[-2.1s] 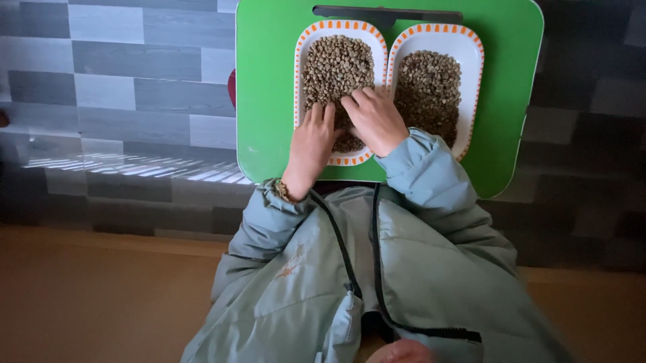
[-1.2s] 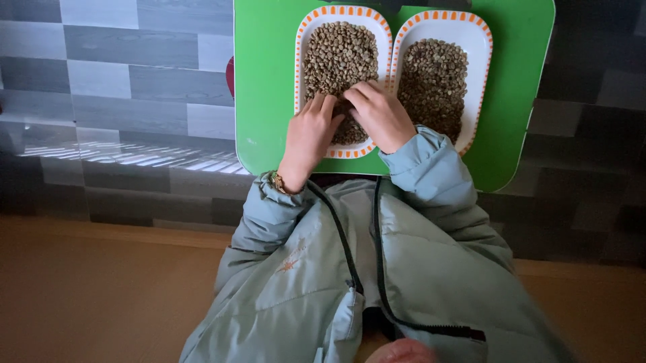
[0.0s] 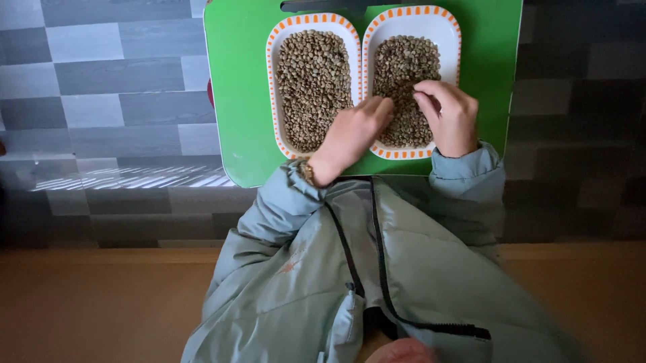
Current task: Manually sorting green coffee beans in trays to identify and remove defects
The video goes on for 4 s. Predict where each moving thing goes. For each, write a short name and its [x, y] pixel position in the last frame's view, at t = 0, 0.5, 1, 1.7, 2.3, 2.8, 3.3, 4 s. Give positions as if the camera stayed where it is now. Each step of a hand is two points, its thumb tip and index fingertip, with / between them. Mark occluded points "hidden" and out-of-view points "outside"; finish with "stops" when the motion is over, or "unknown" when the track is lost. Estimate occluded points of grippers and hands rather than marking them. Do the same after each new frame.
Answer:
left hand: [389, 112]/[386, 111] [331, 120]/[320, 108] [321, 120]/[318, 114] [350, 117]/[347, 121] [329, 123]/[312, 117] [314, 121]/[311, 121] [316, 121]/[314, 122] [372, 115]/[367, 121]
right hand: [416, 92]/[414, 86] [391, 105]/[391, 96] [331, 117]/[330, 106] [372, 105]/[364, 99] [388, 93]/[385, 86] [330, 121]/[323, 105] [329, 119]/[326, 114] [392, 108]/[391, 104]

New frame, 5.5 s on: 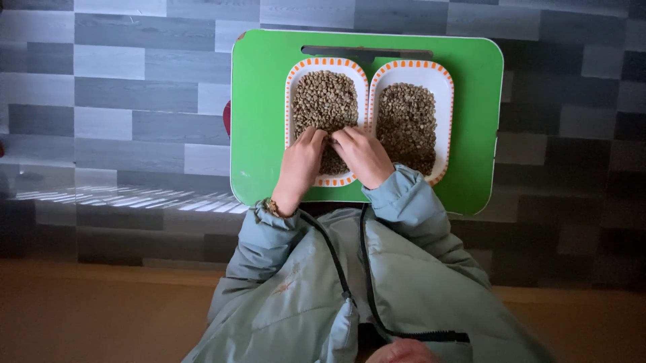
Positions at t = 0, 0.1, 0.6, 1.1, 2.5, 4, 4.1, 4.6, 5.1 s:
green coffee bean: hidden hidden [345, 137] [407, 128] hidden hidden hidden hidden hidden
left hand: [323, 143]/[323, 138] [323, 143]/[325, 138] [332, 151]/[336, 147] [384, 146]/[389, 143] [328, 151]/[326, 143] [353, 148]/[347, 150] [365, 149]/[361, 150] [396, 153]/[399, 138] [337, 162]/[318, 150]
right hand: [337, 143]/[337, 138] [336, 142]/[336, 138] [362, 138]/[359, 133] [410, 131]/[409, 124] [347, 153]/[341, 132] [372, 131]/[369, 127] [385, 128]/[383, 124] [421, 122]/[421, 122] [411, 125]/[417, 109]

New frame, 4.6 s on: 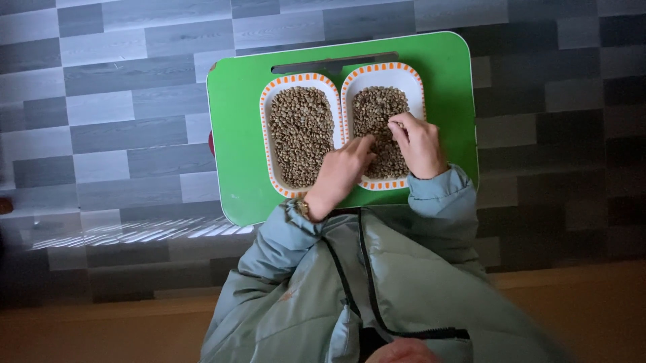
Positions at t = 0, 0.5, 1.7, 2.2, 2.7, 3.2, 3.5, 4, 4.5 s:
left hand: [371, 157]/[371, 142] [318, 174]/[298, 165] [303, 158]/[303, 151] [306, 159]/[310, 155] [322, 145]/[328, 142] [361, 147]/[368, 128] [364, 146]/[372, 128] [329, 140]/[332, 126] [298, 155]/[294, 136]
right hand: [390, 125]/[390, 125] [382, 128]/[385, 113] [318, 149]/[313, 143] [318, 146]/[314, 140] [345, 132]/[341, 128] [386, 122]/[385, 112] [389, 123]/[387, 111] [380, 132]/[385, 121] [381, 133]/[388, 131]

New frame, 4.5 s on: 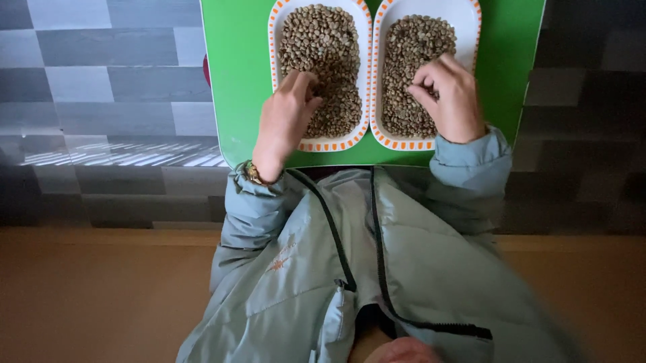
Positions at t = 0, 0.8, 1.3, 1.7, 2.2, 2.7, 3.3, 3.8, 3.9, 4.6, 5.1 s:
small bunch of green coffee beans: hidden hidden hidden hidden hidden hidden hidden hidden hidden [314, 74] [335, 74]
left hand: [315, 104]/[312, 79] [326, 90]/[331, 81] [339, 90]/[345, 89] [386, 97]/[398, 92] [411, 97]/[415, 93] [410, 94]/[424, 81] [360, 74]/[364, 58] [322, 85]/[319, 65] [320, 85]/[325, 67] [310, 65]/[317, 60] [326, 72]/[341, 58]
right hand: [412, 86]/[422, 84] [412, 88]/[418, 87] [385, 93]/[383, 86] [393, 94]/[392, 79] [415, 88]/[414, 79] [425, 81]/[424, 75] [423, 85]/[427, 77] [413, 88]/[415, 81] [414, 88]/[416, 80] [410, 91]/[411, 82] [391, 99]/[397, 82]

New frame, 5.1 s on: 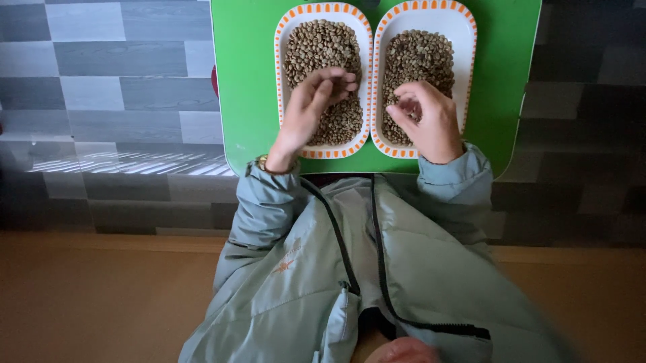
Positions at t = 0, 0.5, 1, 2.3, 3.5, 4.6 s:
small bunch of green coffee beans: [338, 86] [388, 94] hidden hidden hidden hidden
left hand: [329, 83]/[344, 71] [375, 100]/[393, 77] [387, 100]/[407, 75] [408, 43]/[412, 30] [322, 103]/[321, 85] [324, 99]/[325, 91]
right hand: [392, 110]/[398, 94] [398, 92]/[404, 81] [425, 85]/[422, 82] [356, 105]/[364, 117] [340, 100]/[336, 86] [338, 90]/[329, 84]

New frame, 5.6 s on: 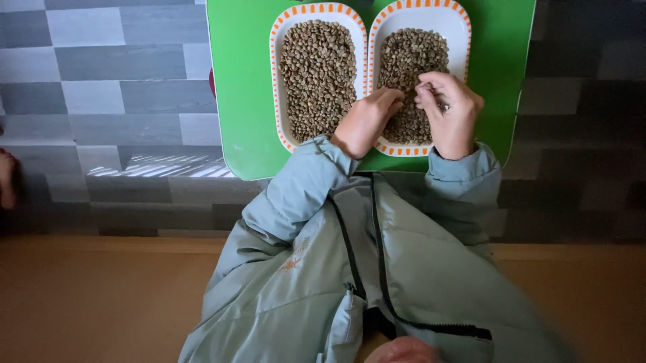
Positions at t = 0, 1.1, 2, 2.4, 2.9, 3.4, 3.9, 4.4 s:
left hand: [398, 104]/[402, 99] [322, 107]/[319, 101] [318, 110]/[314, 112] [323, 106]/[323, 105] [380, 108]/[381, 101] [357, 105]/[351, 87] [326, 110]/[318, 77] [320, 98]/[318, 96]
right hand: [425, 85]/[422, 75] [352, 120]/[349, 102] [338, 102]/[333, 95] [340, 104]/[331, 94] [402, 92]/[395, 83] [399, 99]/[399, 82] [384, 101]/[384, 98] [341, 116]/[338, 88]

